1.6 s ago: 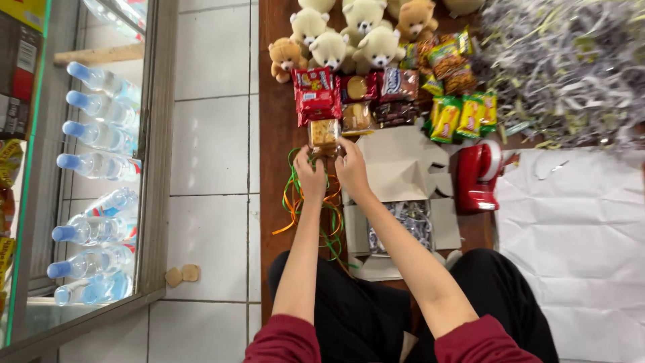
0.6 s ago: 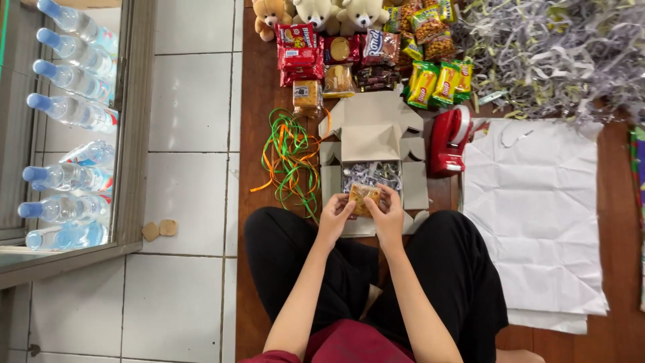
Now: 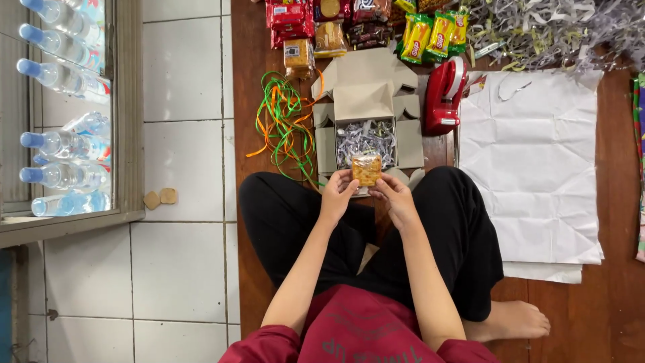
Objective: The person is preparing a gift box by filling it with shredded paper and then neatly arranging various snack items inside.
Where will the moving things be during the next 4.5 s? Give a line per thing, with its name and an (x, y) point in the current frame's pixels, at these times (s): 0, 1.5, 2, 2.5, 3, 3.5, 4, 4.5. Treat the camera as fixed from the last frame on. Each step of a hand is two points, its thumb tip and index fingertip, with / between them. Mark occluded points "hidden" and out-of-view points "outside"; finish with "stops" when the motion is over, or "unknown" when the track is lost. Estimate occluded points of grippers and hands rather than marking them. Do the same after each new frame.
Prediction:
clear packet of square crackers: (366, 168) (348, 141) stops
left hand: (358, 180)/(353, 171) (318, 185)/(324, 178) (329, 192)/(336, 170) (334, 197)/(342, 173) (333, 197)/(340, 176) stops
right hand: (379, 178)/(378, 173) (378, 162)/(365, 136) (395, 182)/(399, 158) (389, 188)/(395, 167) (393, 187)/(393, 171) (394, 186)/(396, 168) (391, 185)/(379, 162) (384, 172)/(366, 151)

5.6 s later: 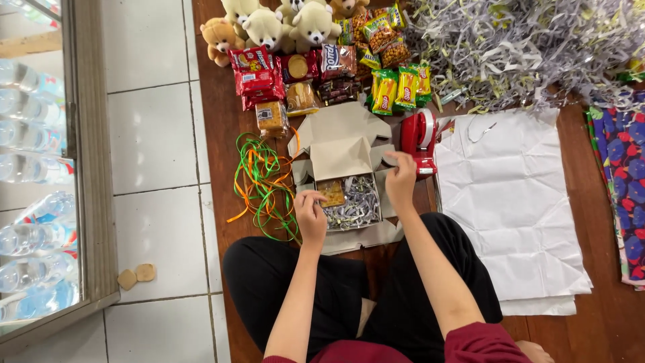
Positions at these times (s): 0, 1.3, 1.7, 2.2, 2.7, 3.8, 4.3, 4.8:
yellow and green Siip snack packet: (384, 92) (347, 199) (345, 224) (341, 208) (343, 211) (349, 216) stops
left hand: (310, 204)/(327, 206) (330, 185)/(326, 177) (332, 222)/(323, 211) (312, 223)/(309, 216) (314, 220)/(312, 213) (311, 217)/(315, 210) (320, 173)/(325, 165) (330, 96)/(330, 82)
right hand: (395, 171)/(385, 155) (369, 202)/(363, 197) (355, 230)/(362, 212) (359, 215)/(360, 190) (358, 237)/(337, 213) (382, 225)/(360, 210) (390, 188)/(371, 175) (350, 80)/(348, 62)

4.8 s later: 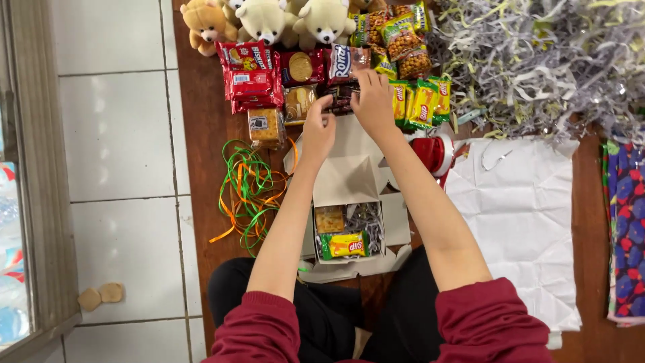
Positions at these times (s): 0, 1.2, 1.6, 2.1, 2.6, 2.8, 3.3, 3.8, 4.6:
brown Rondo snack packet: (349, 63) (368, 219) (353, 227) (355, 220) (355, 220) (355, 221) (347, 218) stops
left hand: (331, 118)/(332, 99) (311, 254)/(326, 247) (302, 278)/(319, 272) (314, 277)/(327, 266) (312, 274)/(326, 264) (312, 272)/(326, 265) (310, 272)/(324, 262) (281, 226)/(293, 213) (237, 86)/(239, 79)
right hand: (356, 97)/(356, 75) (368, 234)/(381, 202) (365, 241)/(352, 218) (362, 259)/(348, 234) (364, 263)/(348, 236) (363, 263)/(346, 237) (361, 261)/(345, 243) (350, 218)/(327, 198) (268, 102)/(263, 66)

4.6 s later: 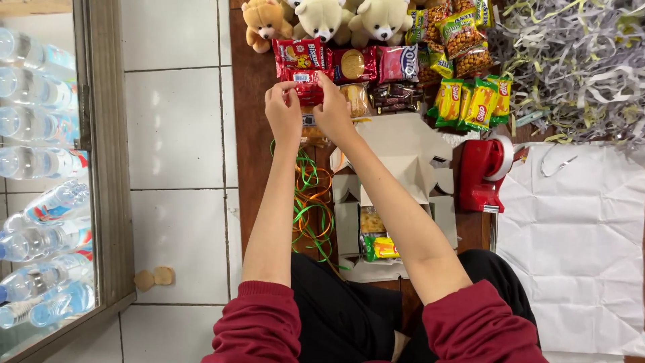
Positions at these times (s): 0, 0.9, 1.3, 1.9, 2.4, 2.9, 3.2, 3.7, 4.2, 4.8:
red Biskuat biscuit packet: (306, 86) (415, 197) (432, 238) (410, 243) (407, 224) (402, 226) stops
left hand: (293, 92)/(296, 85) (403, 251)/(411, 246) (387, 259)/(388, 245) (387, 269)/(392, 247) (383, 255)/(401, 232) (382, 273)/(386, 260) (368, 287)/(351, 264) (367, 300)/(360, 278) (360, 298)/(353, 280) (346, 235)/(351, 221)
right hand: (321, 107)/(319, 72) (418, 207)/(435, 175) (439, 245)/(446, 222) (427, 246)/(415, 233) (408, 260)/(411, 233) (430, 276)/(427, 260) (436, 277)/(446, 257) (432, 290)/(433, 272) (436, 289)/(451, 269) (462, 221)/(461, 207)

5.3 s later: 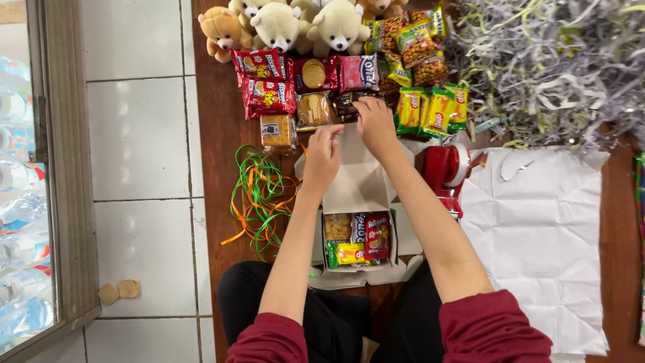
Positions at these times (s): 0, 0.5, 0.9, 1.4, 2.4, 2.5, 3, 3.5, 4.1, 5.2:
small dark brown wrapped chocolates: (365, 103) (359, 100) (357, 97) (359, 102) (353, 288) (352, 288) (347, 299) (356, 296) (358, 286) (354, 279)
left hand: (333, 142)/(344, 128) (307, 188)/(323, 176) (311, 206)/(329, 197) (305, 206)/(322, 198) (339, 290)/(343, 278) (340, 291)/(344, 281) (325, 296)/(333, 290) (337, 295)/(333, 282) (353, 277)/(350, 275) (347, 274)/(346, 272)
right hand: (362, 118)/(355, 106) (368, 107)/(367, 109) (367, 108)/(363, 103) (372, 112)/(369, 111) (365, 291)/(365, 286) (364, 290)/(364, 286) (355, 306)/(353, 299) (366, 305)/(366, 298) (360, 300)/(360, 288) (362, 287)/(359, 271)

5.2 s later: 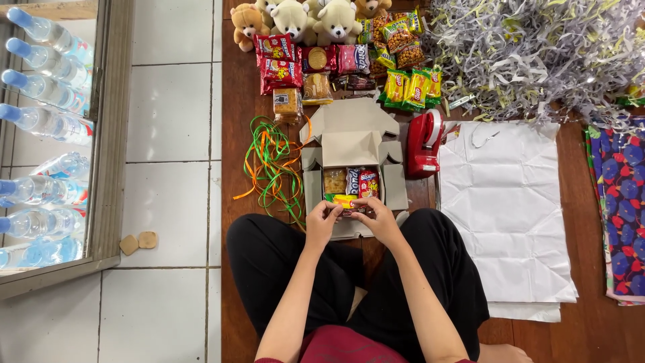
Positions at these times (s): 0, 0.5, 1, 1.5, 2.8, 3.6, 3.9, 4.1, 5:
small dark brown wrapped chocolates: (348, 211) (361, 199) (346, 172) (335, 177) (332, 199) stops
open cardboard gift box: (352, 174) (352, 174) (352, 174) (352, 174) (353, 189) (355, 195) (355, 195) (355, 195) (353, 190)
left hand: (342, 208)/(341, 210) (331, 200)/(317, 187) (330, 207)/(320, 186) (334, 211)/(328, 188) (326, 228)/(325, 214) (338, 243)/(327, 218) (341, 247)/(329, 220) (343, 249)/(329, 221) (344, 243)/(322, 215)
right hand: (354, 214)/(352, 203) (352, 200)/(359, 194) (348, 172)/(349, 169) (335, 183)/(344, 189) (386, 222)/(386, 216) (392, 231)/(388, 211) (390, 231)/(386, 212) (391, 233)/(385, 215) (400, 224)/(391, 207)

